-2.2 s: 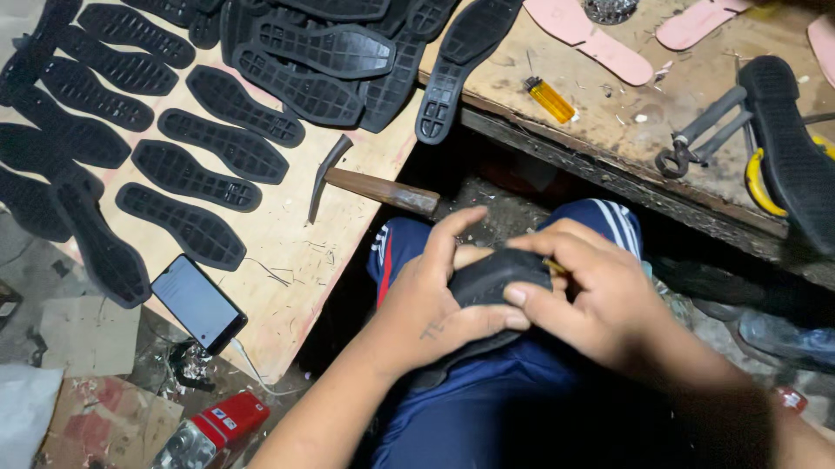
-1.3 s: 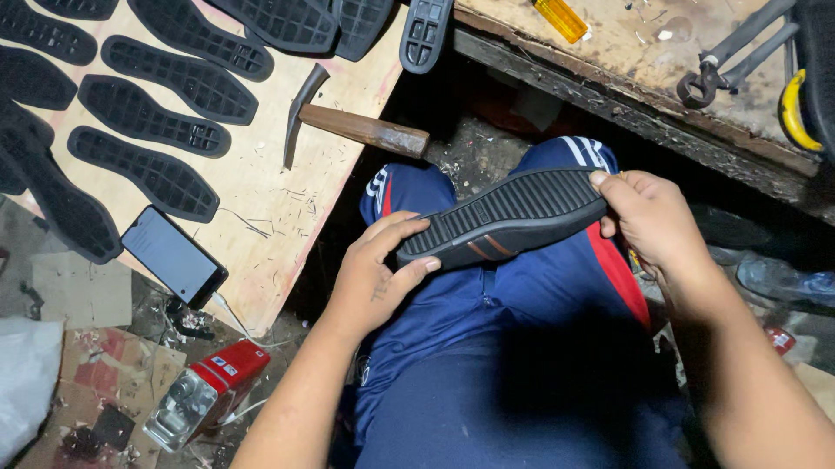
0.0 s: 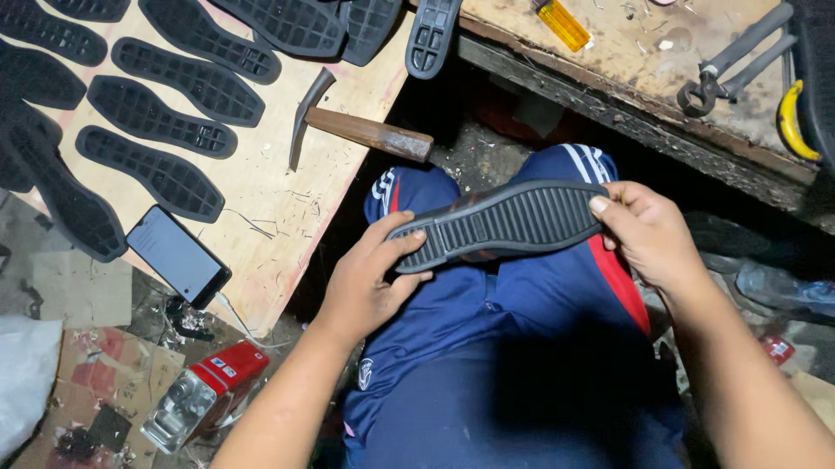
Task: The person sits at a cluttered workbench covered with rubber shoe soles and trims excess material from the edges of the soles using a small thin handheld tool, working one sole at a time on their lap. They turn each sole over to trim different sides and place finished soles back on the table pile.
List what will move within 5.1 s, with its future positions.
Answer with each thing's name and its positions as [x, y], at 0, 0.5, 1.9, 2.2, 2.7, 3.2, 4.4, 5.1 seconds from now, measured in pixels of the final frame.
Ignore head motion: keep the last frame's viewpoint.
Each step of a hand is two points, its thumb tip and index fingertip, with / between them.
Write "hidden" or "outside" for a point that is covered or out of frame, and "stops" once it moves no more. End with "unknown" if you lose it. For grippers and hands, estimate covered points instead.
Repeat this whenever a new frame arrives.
black ribbed rubber sole: [502, 224] [495, 230] [476, 223] [480, 222] [481, 227] [498, 228] [491, 222] [494, 223]
black shoe upper on wooden last: [476, 198] [482, 205] [468, 203] [473, 201] [474, 203] [486, 202] [489, 200] [494, 198]
thin yellow stick tool: [620, 224] [609, 203] [464, 221] [468, 221] [497, 217] [591, 223] [507, 221] [570, 221]
left hand: [428, 278]/[417, 235] [428, 251]/[417, 232] [473, 236]/[427, 189] [475, 235]/[430, 190] [485, 237]/[428, 192] [481, 238]/[442, 194] [522, 227]/[495, 186] [530, 226]/[496, 190]
right hand: [597, 203]/[589, 202] [575, 221]/[572, 198] [484, 247]/[477, 228] [486, 250]/[477, 229] [513, 246]/[510, 231] [557, 229]/[577, 181] [527, 258]/[524, 236] [592, 244]/[588, 239]

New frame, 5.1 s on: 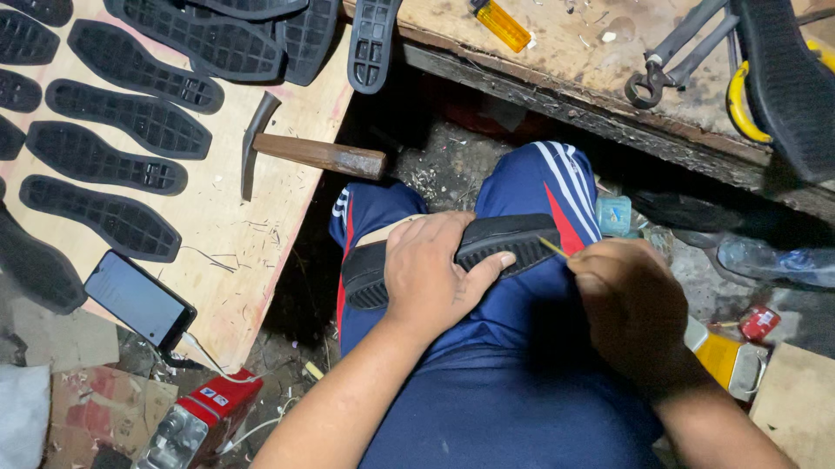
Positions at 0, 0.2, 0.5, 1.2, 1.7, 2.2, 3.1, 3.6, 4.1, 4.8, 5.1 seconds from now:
black ribbed rubber sole: [472, 258] [468, 267] [481, 276] [449, 270] [453, 278] [453, 278] [447, 276] [426, 280] [403, 264] [406, 267] [548, 263]
black shoe upper on wooden last: [470, 231] [468, 236] [467, 244] [451, 240] [461, 249] [455, 250] [447, 246] [437, 246] [452, 245] [337, 232] [318, 254]
thin yellow stick tool: [555, 248] hidden hidden hidden [479, 284] [533, 270] [555, 270] [507, 277] [491, 280] [469, 284] [539, 263]
left hand: [511, 260]/[472, 221] [501, 270]/[465, 228] [482, 293]/[445, 241] [491, 282]/[460, 249] [503, 287]/[474, 253] [499, 286]/[471, 253] [474, 285]/[444, 243] [449, 292]/[431, 251] [427, 284]/[399, 240] [331, 269]/[315, 216] [281, 256]/[282, 218]
right hand: [580, 273]/[575, 266] [596, 264]/[593, 234] [536, 290]/[532, 243] [636, 264]/[613, 256] [513, 333]/[506, 310] [573, 317]/[574, 295] [601, 330]/[598, 301] [548, 351]/[537, 320] [573, 322]/[575, 293] [441, 301]/[432, 273] [593, 271]/[591, 244]

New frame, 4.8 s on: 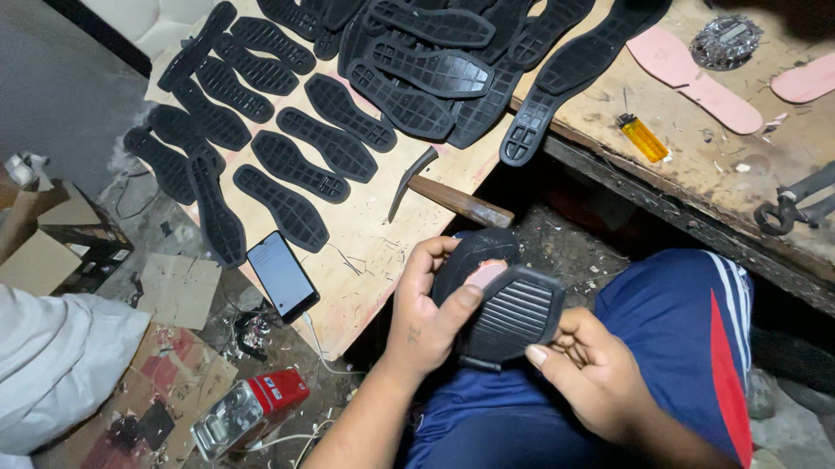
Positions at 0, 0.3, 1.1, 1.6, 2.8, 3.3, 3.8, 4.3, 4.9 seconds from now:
black ribbed rubber sole: [511, 317] [645, 356] [706, 372] hidden [730, 406] [730, 406] [730, 406] [730, 406] [704, 396]
black shoe upper on wooden last: [472, 267] [446, 282] [454, 249] [566, 227] hidden hidden hidden hidden hidden
black shoe upper on wooden last: hidden hidden hidden hidden hidden hidden hidden outside [466, 253]
thin yellow stick tool: [569, 349] [638, 352] [782, 359] hidden hidden hidden hidden [828, 468] outside
left hand: [479, 291]/[467, 249] [435, 272]/[436, 244] [361, 207]/[388, 188] [494, 154]/[522, 151] [552, 279]/[548, 258] [560, 276]/[557, 254] [554, 278]/[552, 256] [626, 294]/[640, 245] [468, 229]/[450, 204]
right hand: [538, 357]/[534, 329] [695, 378]/[696, 350] [748, 359]/[763, 344] [659, 302]/[632, 270] unknown

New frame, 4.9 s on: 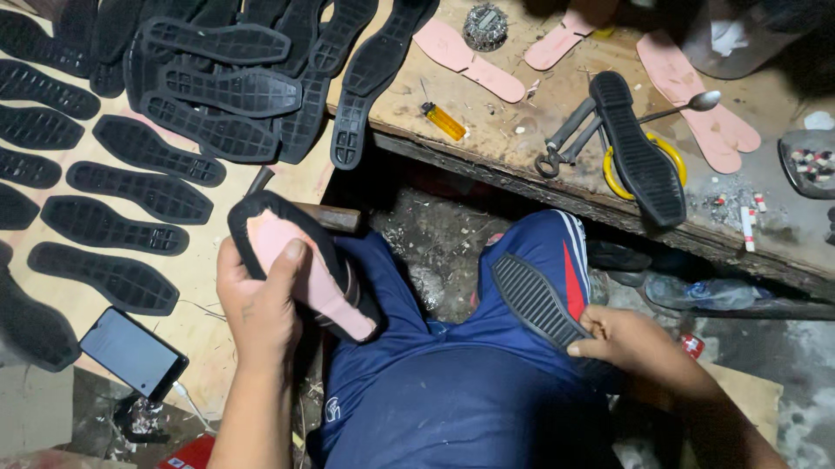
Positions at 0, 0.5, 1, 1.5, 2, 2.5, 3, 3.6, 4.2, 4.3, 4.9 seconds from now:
black ribbed rubber sole: [548, 310] [534, 242] [351, 278] [342, 278] [342, 281] [285, 260] [280, 266] [282, 263] [293, 258] stops
black shoe upper on wooden last: [307, 267] [315, 253] [294, 249] [313, 243] [312, 246] [287, 292] [286, 297] [264, 290] [273, 282] [273, 282] [335, 249]
thin yellow stick tool: [610, 291] [606, 253] hidden hidden hidden hidden hidden hidden hidden hidden hidden
left hand: [301, 244]/[279, 225] [300, 236]/[280, 210] [255, 238]/[280, 206] [237, 255]/[273, 215] [300, 258]/[271, 220] [224, 231]/[207, 226] [241, 250]/[216, 241] [302, 261]/[268, 253] [298, 253]/[288, 245] [300, 255]/[290, 245] [321, 288]/[309, 230]
right hand: [575, 350]/[590, 334] [564, 265]/[549, 248] [390, 298]/[385, 294] [388, 301]/[381, 298] [383, 297]/[377, 295] [370, 316]/[366, 262] [368, 320]/[358, 267] [366, 325]/[357, 264] [369, 318]/[366, 253] [368, 320]/[366, 255] [394, 346]/[374, 281]

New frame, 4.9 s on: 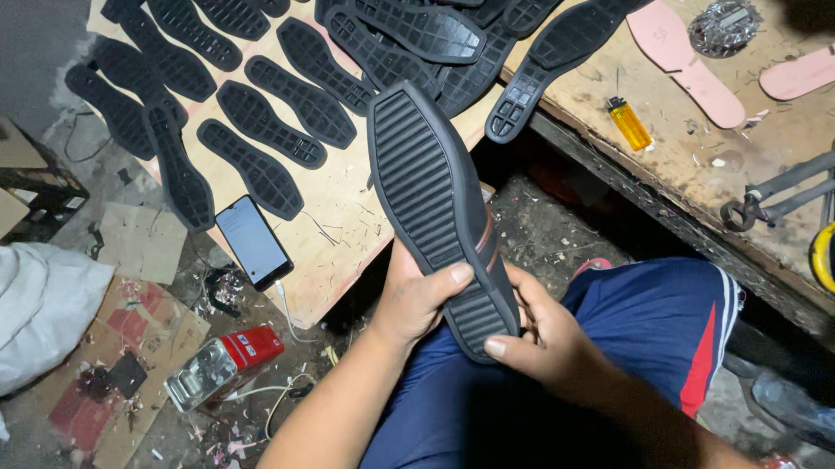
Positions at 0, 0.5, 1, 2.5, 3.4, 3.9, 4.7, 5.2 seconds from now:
black ribbed rubber sole: [437, 221] [480, 209] [484, 208] [456, 206] [468, 202] [463, 213] [469, 226] [474, 227]
black shoe upper on wooden last: [480, 228] [448, 233] [448, 232] [496, 209] [438, 225] [501, 218] [512, 231] [515, 236]
left hand: [470, 269]/[468, 200] [474, 263]/[470, 175] [486, 263]/[469, 179] [485, 250]/[486, 194] [504, 231]/[469, 188] [490, 254]/[488, 202] [496, 287]/[496, 217] [497, 291]/[496, 215]
right hand: [495, 344]/[490, 269] [541, 319]/[495, 288] [539, 315]/[498, 288] [509, 352]/[526, 292] [508, 314]/[542, 265] [542, 333]/[539, 293] [593, 338]/[614, 324] [573, 337]/[572, 309]

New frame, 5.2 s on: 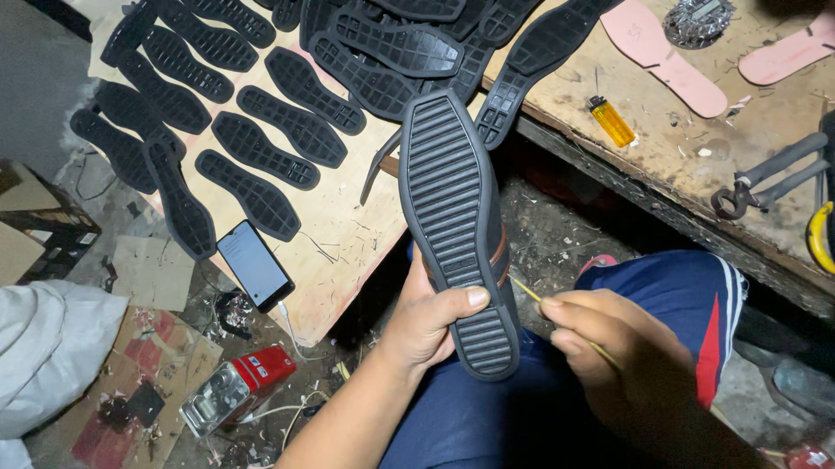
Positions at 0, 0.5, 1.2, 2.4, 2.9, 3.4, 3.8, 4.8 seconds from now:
black ribbed rubber sole: [457, 234] [461, 235] [455, 234] [447, 229] [443, 231] [438, 227] [431, 224] [426, 220]
black shoe upper on wooden last: [497, 241] [499, 240] [495, 242] [426, 248] [420, 248] [414, 247] [406, 241] [401, 240]
thin yellow stick tool: [561, 319] [545, 323] [535, 326] [548, 296] [550, 303] [534, 314] [526, 316] [527, 320]
left hand: [482, 296]/[479, 221] [488, 301]/[476, 219] [482, 296]/[475, 218] [466, 246]/[464, 219] [461, 243]/[456, 219] [460, 240]/[439, 216] [459, 239]/[420, 214] [459, 238]/[409, 211]
right hand: [563, 337]/[560, 309] [533, 338]/[530, 311] [529, 342]/[528, 321] [530, 312]/[528, 310] [537, 315]/[531, 309] [521, 323]/[515, 315] [512, 327]/[511, 315] [517, 330]/[511, 318]

